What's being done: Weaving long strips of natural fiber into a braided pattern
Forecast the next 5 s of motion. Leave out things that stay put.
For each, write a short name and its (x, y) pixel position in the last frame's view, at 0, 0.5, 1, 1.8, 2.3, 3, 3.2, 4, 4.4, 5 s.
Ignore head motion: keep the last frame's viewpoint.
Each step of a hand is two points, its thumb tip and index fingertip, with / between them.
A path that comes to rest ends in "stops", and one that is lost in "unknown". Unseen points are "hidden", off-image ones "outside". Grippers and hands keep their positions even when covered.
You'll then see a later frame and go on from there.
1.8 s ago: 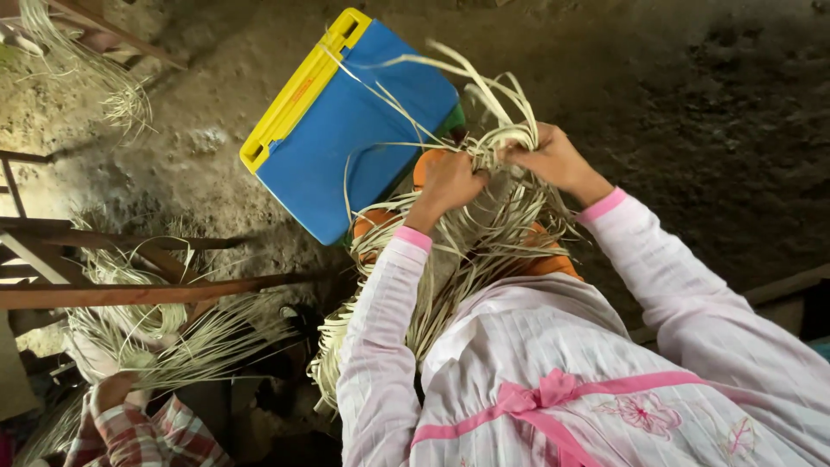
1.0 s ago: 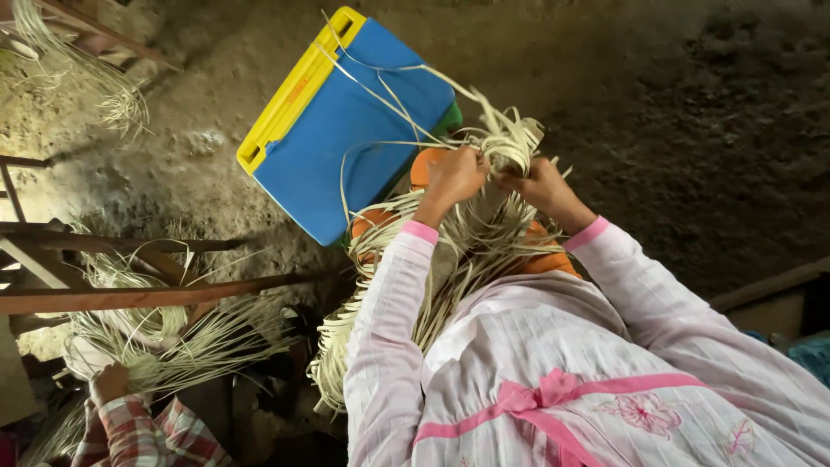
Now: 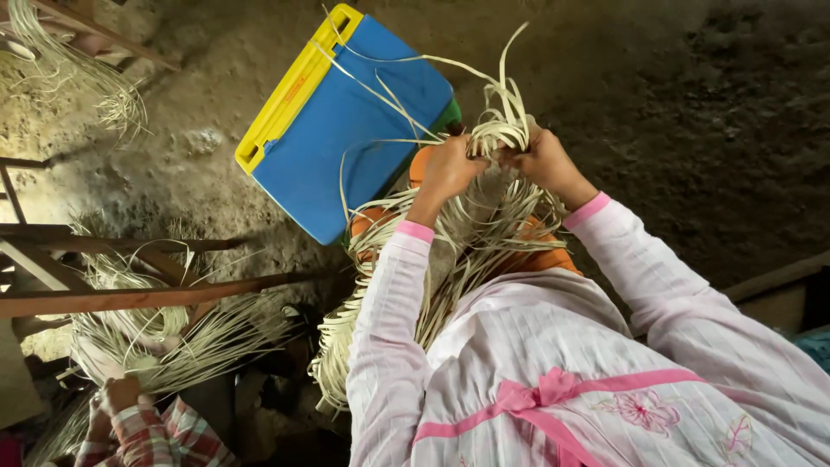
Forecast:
woven palm fiber braid with loose strips: (451, 246) (452, 243) (452, 244) (459, 236) (432, 231) (452, 236) (453, 243) (441, 223) (450, 239) (462, 247)
left hand: (488, 163)/(474, 159) (492, 160)/(473, 157) (486, 155)/(481, 144) (529, 127)/(537, 130) (717, 266)/(742, 242) (513, 145)/(521, 136) (534, 171)/(539, 158) (556, 165)/(552, 156) (371, 37)/outside (582, 173)/(554, 158)
right hand: (496, 159)/(495, 153) (493, 151)/(495, 147) (489, 158)/(494, 150) (521, 182)/(523, 162) (535, 167)/(540, 164) (569, 219)/(577, 210) (529, 188)/(534, 159) (562, 185)/(569, 185) (557, 198)/(567, 214) (538, 176)/(549, 188)

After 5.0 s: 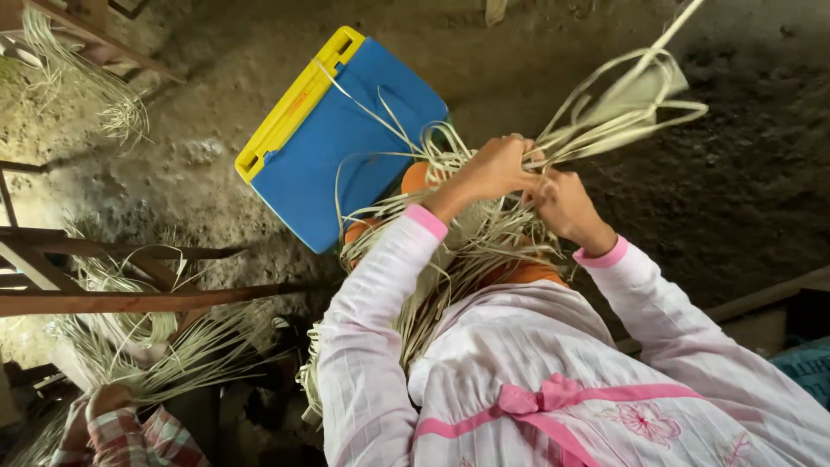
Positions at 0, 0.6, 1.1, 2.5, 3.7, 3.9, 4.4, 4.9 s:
woven palm fiber braid with loose strips: (451, 253) (445, 240) (453, 252) (414, 256) (420, 249) (425, 244) (400, 246) (398, 255)
left hand: (563, 184)/(539, 172) (396, 18)/(400, 35) (525, 190)/(526, 193) (301, 297)/(282, 275) (438, 160)/(448, 149) (436, 122)/(446, 116) (19, 298)/(44, 309) (200, 342)/(164, 321)
right hand: (525, 189)/(535, 200) (525, 213)/(526, 233) (547, 203)/(533, 198) (467, 160)/(472, 164) (471, 160)/(470, 156) (476, 161)/(476, 161) (470, 165)/(467, 168) (419, 145)/(417, 154)

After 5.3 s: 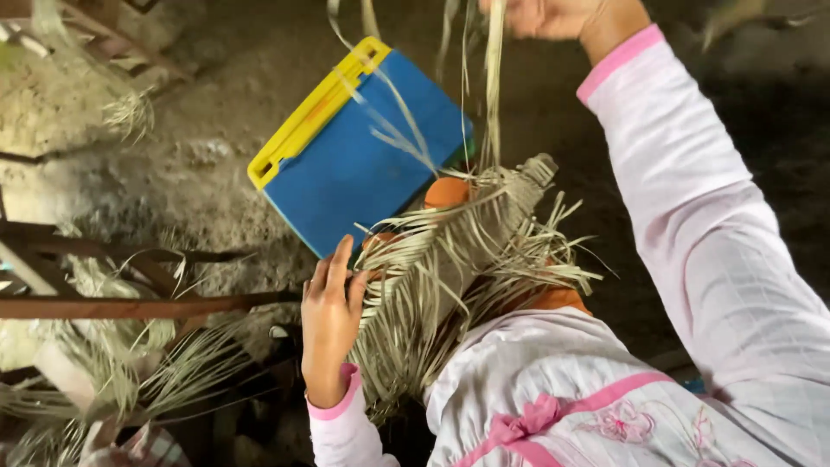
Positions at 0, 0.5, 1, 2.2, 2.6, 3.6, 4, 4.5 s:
woven palm fiber braid with loose strips: (441, 266) (454, 260) (475, 273) (432, 270) (449, 273) (446, 270) (448, 274) (449, 276)
left hand: (364, 274)/(348, 240) (415, 241)/(415, 213) (506, 179)/(501, 180) (140, 247)/(167, 227) (469, 197)/(448, 196) (454, 194)/(460, 203) (455, 199)/(454, 202) (447, 202)/(452, 201)
right hand: (496, 22)/(490, 22) (529, 113)/(527, 99) (518, 180)/(515, 170) (505, 173)/(494, 164) (486, 158)/(484, 163) (531, 64)/(559, 47) (465, 184)/(463, 179) (461, 190)/(462, 178)

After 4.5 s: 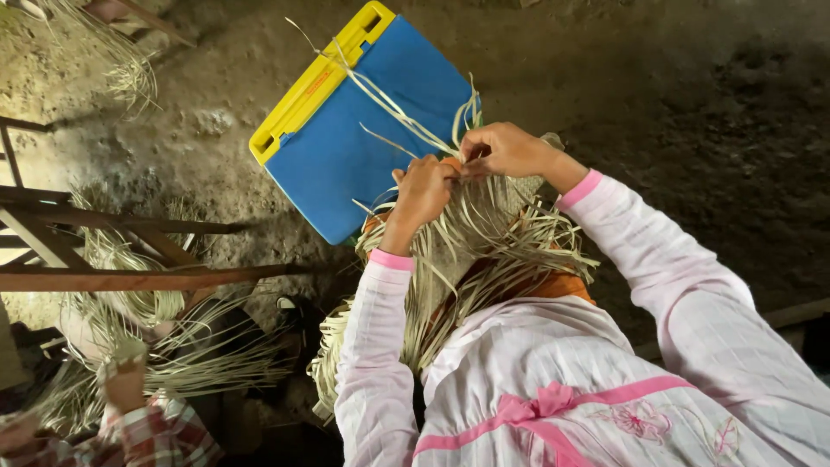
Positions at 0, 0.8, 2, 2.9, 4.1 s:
left hand: (447, 186)/(453, 184) (459, 178)/(463, 182) (479, 182)/(481, 186) (469, 187)/(474, 187) (475, 178)/(477, 181)
right hand: (461, 175)/(462, 162) (469, 198)/(474, 202) (477, 195)/(480, 196) (468, 174)/(480, 180) (495, 186)/(493, 183)

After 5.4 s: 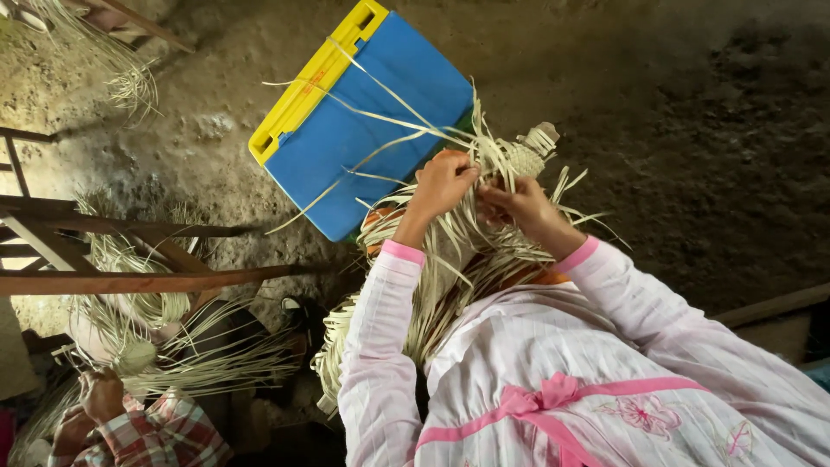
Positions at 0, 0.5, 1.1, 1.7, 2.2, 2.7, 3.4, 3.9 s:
right hand: (478, 189)/(482, 193) (492, 132)/(504, 145) (488, 163)/(490, 159) (483, 191)/(489, 188) (493, 193)/(506, 200) (494, 178)/(500, 187) (482, 162)/(493, 160) (496, 193)/(504, 194)

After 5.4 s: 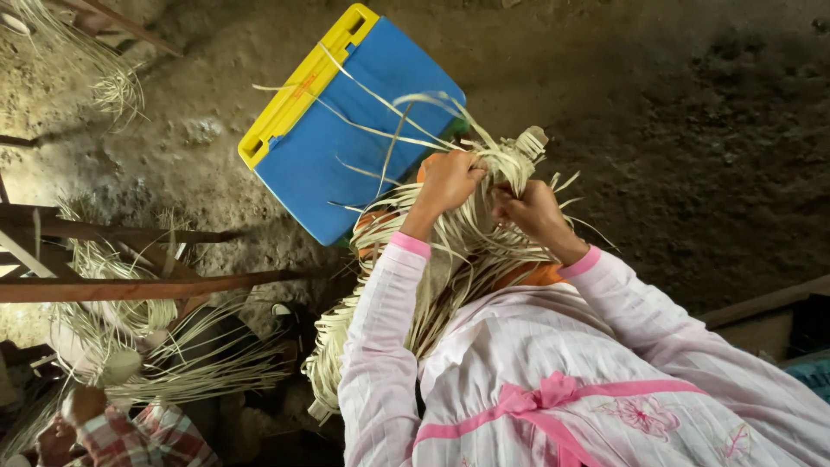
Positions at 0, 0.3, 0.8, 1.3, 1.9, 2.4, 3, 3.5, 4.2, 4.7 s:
right hand: (491, 198)/(492, 201) (485, 198)/(510, 202) (492, 205)/(506, 200) (491, 188)/(493, 195) (497, 159)/(510, 169) (502, 184)/(505, 181) (505, 179)/(511, 175) (501, 185)/(501, 187) (506, 150)/(516, 139) (496, 150)/(508, 148)

